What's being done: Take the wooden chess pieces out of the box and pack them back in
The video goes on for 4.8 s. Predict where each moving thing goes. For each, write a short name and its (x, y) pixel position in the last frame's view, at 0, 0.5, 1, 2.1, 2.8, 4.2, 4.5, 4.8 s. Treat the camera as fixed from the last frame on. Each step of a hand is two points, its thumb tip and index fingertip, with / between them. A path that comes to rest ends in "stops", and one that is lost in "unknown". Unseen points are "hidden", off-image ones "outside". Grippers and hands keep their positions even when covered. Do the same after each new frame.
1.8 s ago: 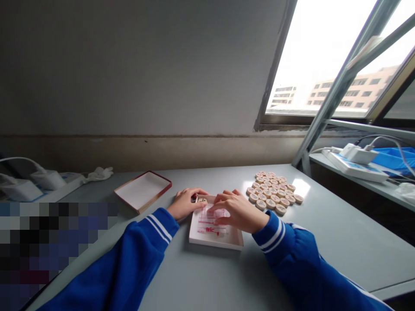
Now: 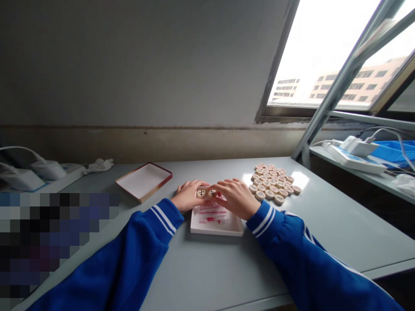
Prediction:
round wooden chess piece: hidden hidden hidden hidden (244, 182) (217, 194) stops
round wooden chess piece: hidden hidden hidden hidden hidden (261, 196) (258, 196) (235, 191)
left hand: (211, 200)/(210, 186) (209, 205)/(210, 181) (210, 199)/(213, 185) (212, 195)/(207, 189) (210, 194)/(207, 189) (202, 188)/(200, 191) stops

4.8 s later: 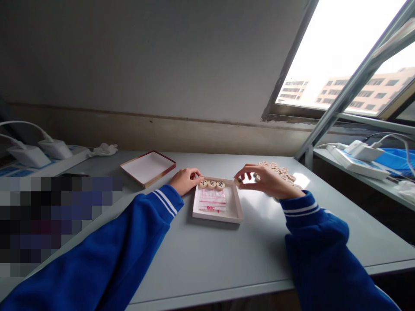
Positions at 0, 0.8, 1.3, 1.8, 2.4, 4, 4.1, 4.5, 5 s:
round wooden chess piece: (239, 182) (230, 184) (225, 181) stops
round wooden chess piece: hidden hidden (257, 177) (207, 182) hidden hidden hidden hidden (201, 186)
round wooden chess piece: hidden hidden hidden hidden hidden (254, 180) (243, 175) (217, 187) (218, 187)
left hand: (204, 178)/(201, 181) (203, 178)/(201, 180) (201, 175)/(199, 177) (202, 174)/(200, 177) (207, 188)/(203, 177) (210, 185)/(202, 176) (210, 185)/(202, 176) (211, 184)/(202, 176) (201, 173)/(201, 176)
right hand: (239, 185)/(236, 181) (229, 185)/(231, 187) (258, 178)/(258, 175) (214, 184)/(212, 180) (252, 170)/(252, 168) (246, 180)/(245, 176) (242, 181)/(241, 177) (220, 190)/(219, 187) (268, 181)/(269, 178)

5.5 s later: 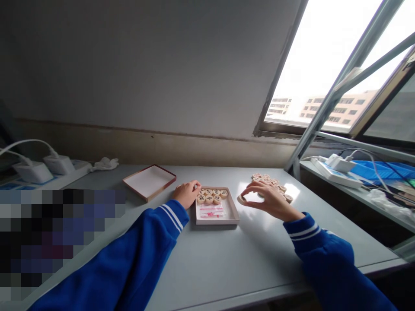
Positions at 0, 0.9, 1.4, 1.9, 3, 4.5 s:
round wooden chess piece: (241, 200) (225, 199) stops
round wooden chess piece: hidden (262, 193) (243, 193) (200, 206) stops
round wooden chess piece: hidden hidden hidden hidden (255, 186) (210, 209)
left hand: (200, 185)/(200, 189) (200, 187)/(200, 189) (200, 187)/(200, 189) (199, 188)/(200, 189) (210, 200)/(202, 189) (213, 202)/(202, 188)
right hand: (244, 201)/(242, 196) (261, 190)/(262, 189) (242, 194)/(243, 191) (202, 209)/(202, 202) (257, 188)/(257, 185) (267, 194)/(267, 191)

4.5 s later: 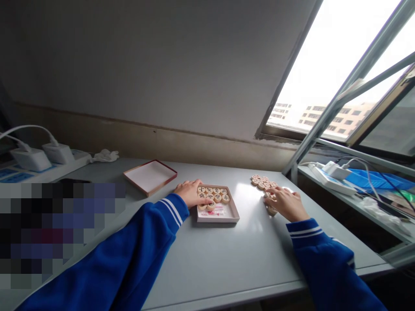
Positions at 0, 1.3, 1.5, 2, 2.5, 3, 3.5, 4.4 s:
round wooden chess piece: (267, 198) (226, 204) (219, 205) stops
round wooden chess piece: hidden hidden (272, 210) (269, 212) (267, 214) (231, 206) stops
right hand: (266, 196)/(266, 193) (227, 207)/(224, 201) (220, 209)/(219, 201) (242, 196)/(241, 199) (264, 211)/(268, 213) (230, 207)/(226, 204) (229, 206)/(232, 204) (231, 204)/(230, 203)

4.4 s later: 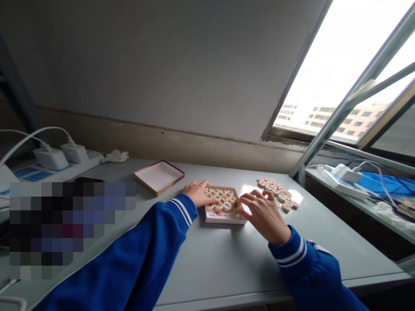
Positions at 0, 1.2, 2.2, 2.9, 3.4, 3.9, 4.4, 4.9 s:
round wooden chess piece: hidden hidden (277, 194) (213, 211) stops
round wooden chess piece: hidden hidden hidden hidden hidden hidden (268, 190) (248, 189)
left hand: (220, 202)/(209, 188) (219, 200)/(209, 188) (207, 186)/(207, 188) (208, 186)/(208, 188) (208, 186)/(207, 188) (207, 186)/(207, 188) (217, 189)/(207, 179) (217, 210)/(211, 178)
right hand: (239, 206)/(238, 204) (239, 205)/(241, 208) (273, 194)/(277, 196) (214, 213)/(214, 207) (215, 215)/(215, 212) (227, 196)/(226, 199) (266, 193)/(263, 190) (244, 196)/(239, 189)

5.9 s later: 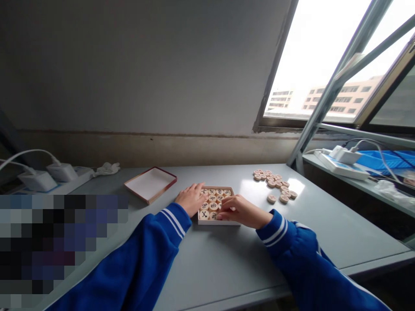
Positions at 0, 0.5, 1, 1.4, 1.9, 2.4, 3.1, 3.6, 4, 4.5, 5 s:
round wooden chess piece: hidden hidden (263, 181) (238, 187) (220, 211) stops
round wooden chess piece: hidden hidden hidden hidden hidden hidden (240, 190) (229, 210) (228, 207) (229, 210) (229, 212)
left hand: (206, 192)/(204, 184) (199, 190)/(203, 189) (196, 186)/(196, 187) stops
right hand: (216, 217)/(228, 222) (257, 177)/(256, 173) (261, 182)/(260, 178) (240, 189)/(238, 184) (223, 210)/(221, 208) (241, 185)/(240, 185) (241, 194)/(238, 189) (231, 214)/(227, 206) (233, 214)/(226, 203) (233, 208)/(231, 208) (267, 201)/(265, 196)

